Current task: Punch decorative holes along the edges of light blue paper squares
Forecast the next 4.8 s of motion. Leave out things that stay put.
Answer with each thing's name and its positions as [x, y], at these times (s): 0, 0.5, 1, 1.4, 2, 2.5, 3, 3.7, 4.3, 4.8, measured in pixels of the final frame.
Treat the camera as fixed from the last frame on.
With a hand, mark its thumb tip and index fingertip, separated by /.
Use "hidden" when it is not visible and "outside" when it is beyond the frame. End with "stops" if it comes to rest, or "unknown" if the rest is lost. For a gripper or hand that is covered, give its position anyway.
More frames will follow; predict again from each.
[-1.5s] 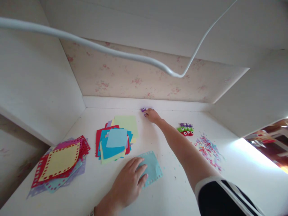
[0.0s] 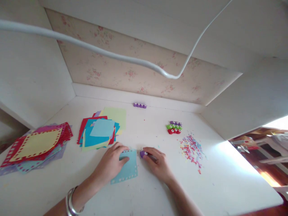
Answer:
light blue paper square with punched edges: [126, 166] [131, 167] [131, 167] [132, 170] [135, 163] stops
small purple craft punch: [143, 154] [144, 154] [143, 155] [142, 159] [141, 159] [141, 159] [142, 159] [142, 159] [142, 159] [154, 154]
left hand: [127, 156]/[130, 150] [132, 155]/[133, 150] [133, 156]/[134, 151] [133, 156]/[135, 147] [134, 170]/[135, 155] stops
right hand: [146, 156]/[142, 151] [146, 156]/[143, 150] [145, 158]/[142, 152] [143, 162]/[139, 157] [143, 156]/[140, 158] [143, 157]/[140, 158] [151, 139]/[157, 156] [132, 148]/[140, 163] [138, 146]/[142, 155] [156, 155]/[152, 156]

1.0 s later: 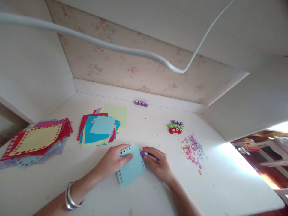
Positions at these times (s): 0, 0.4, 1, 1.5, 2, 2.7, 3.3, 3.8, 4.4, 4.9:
light blue paper square with punched edges: [130, 166] [131, 168] [134, 161] stops
small purple craft punch: [143, 154] [142, 157] [141, 157] [141, 158] [142, 158] [142, 158] [142, 158] [155, 153] [172, 121] [170, 121]
left hand: [133, 154]/[134, 149] [133, 154]/[135, 146] [134, 168]/[135, 154] [134, 167]/[136, 153] [133, 167]/[136, 153] [132, 166]/[138, 153] [133, 167]/[137, 154] [133, 167]/[136, 154] stops
right hand: [145, 157]/[142, 151] [143, 160]/[139, 155] [143, 154]/[141, 157] [143, 155]/[141, 157] [153, 138]/[157, 155] [132, 146]/[140, 161] [138, 145]/[142, 154] [157, 154]/[152, 155] [174, 123]/[171, 122] [172, 120]/[170, 122]

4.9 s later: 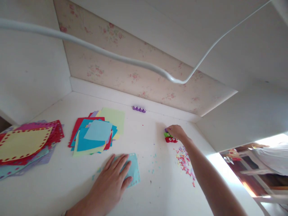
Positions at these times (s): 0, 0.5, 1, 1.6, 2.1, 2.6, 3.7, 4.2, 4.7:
light blue paper square with punched edges: [131, 170] [129, 170] [128, 173] [129, 175] [131, 176] [130, 177] stops
small purple craft punch: [144, 110] [144, 110] [144, 112] [146, 149] [144, 162] [144, 161] [142, 163] [143, 162] [143, 161]
left hand: [131, 178]/[132, 164] [124, 168]/[127, 157] [121, 166]/[125, 155] [126, 166]/[131, 156] [129, 166]/[132, 158] [128, 166]/[131, 158] [128, 167]/[132, 160] [129, 168]/[133, 162] [129, 167]/[132, 165]
right hand: [169, 129]/[167, 130] [149, 120]/[148, 117] [141, 113]/[142, 111] [149, 149]/[146, 146] [146, 161]/[143, 158] [147, 162]/[144, 159] [145, 165]/[142, 162] stops

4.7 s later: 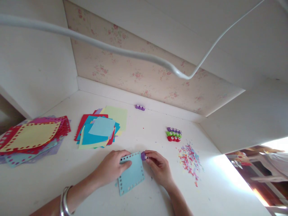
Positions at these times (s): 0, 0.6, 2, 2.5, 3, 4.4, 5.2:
small purple craft punch: [144, 156] [144, 156] [144, 155] [144, 155] [143, 156] [140, 163] [140, 164]
left hand: [131, 162]/[133, 160] [132, 156]/[133, 159] [132, 154]/[132, 157] [132, 153]/[132, 156] [132, 154]/[132, 153] [131, 174]/[134, 162] [132, 174]/[134, 163]
right hand: [147, 159]/[145, 157] [147, 159]/[144, 158] [148, 156]/[146, 156] [149, 158]/[146, 157] [148, 157]/[145, 157] [144, 160]/[141, 162] [166, 148]/[164, 164]

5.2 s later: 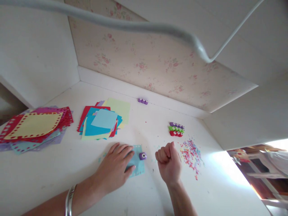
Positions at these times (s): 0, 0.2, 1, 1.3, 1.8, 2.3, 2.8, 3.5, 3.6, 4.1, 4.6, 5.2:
small purple craft punch: [143, 156] [143, 156] [143, 156] [143, 156] [157, 147] [177, 122] [183, 122] stops
small purple craft punch: [146, 102] [146, 102] [146, 102] [146, 102] [146, 102] [146, 102] [146, 102] [146, 102] [146, 102] [148, 107] [149, 132] [144, 145]
left hand: [134, 166]/[136, 155] [134, 166]/[136, 155] [134, 166]/[136, 155] [134, 166]/[136, 155] [133, 165]/[136, 155] [133, 165]/[136, 154] [134, 165]/[136, 154] [133, 160]/[134, 148] [130, 156]/[132, 145] [125, 154]/[130, 148] [128, 152]/[133, 146] [131, 147]/[133, 147]
right hand: [170, 143]/[167, 158] [153, 140]/[155, 157] [139, 144]/[145, 159] [149, 148]/[150, 153] [161, 150]/[157, 147] [180, 122]/[178, 121] [186, 122]/[181, 122] [158, 110]/[155, 105] [151, 107]/[149, 102] [146, 106]/[147, 106] [151, 132]/[150, 130] [145, 146]/[145, 143]

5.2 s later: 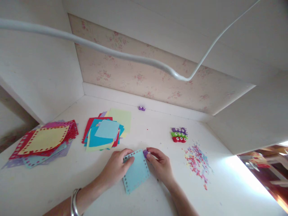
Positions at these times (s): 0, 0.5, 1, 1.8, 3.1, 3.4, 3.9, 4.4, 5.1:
small purple craft punch: [146, 153] [145, 154] [146, 154] [146, 154] [142, 161] stops
left hand: [134, 156]/[135, 155] [133, 157]/[135, 155] [133, 157]/[135, 156] [134, 159]/[136, 156] [133, 160]/[136, 155] [137, 177]/[137, 164] [134, 176]/[139, 163] stops
right hand: [148, 154]/[147, 151] [147, 157]/[146, 154] [148, 157]/[147, 154] [147, 156]/[146, 154] [144, 160]/[141, 161] [145, 157]/[142, 161] [146, 158]/[144, 162] [146, 158]/[144, 163] [160, 144]/[161, 162]

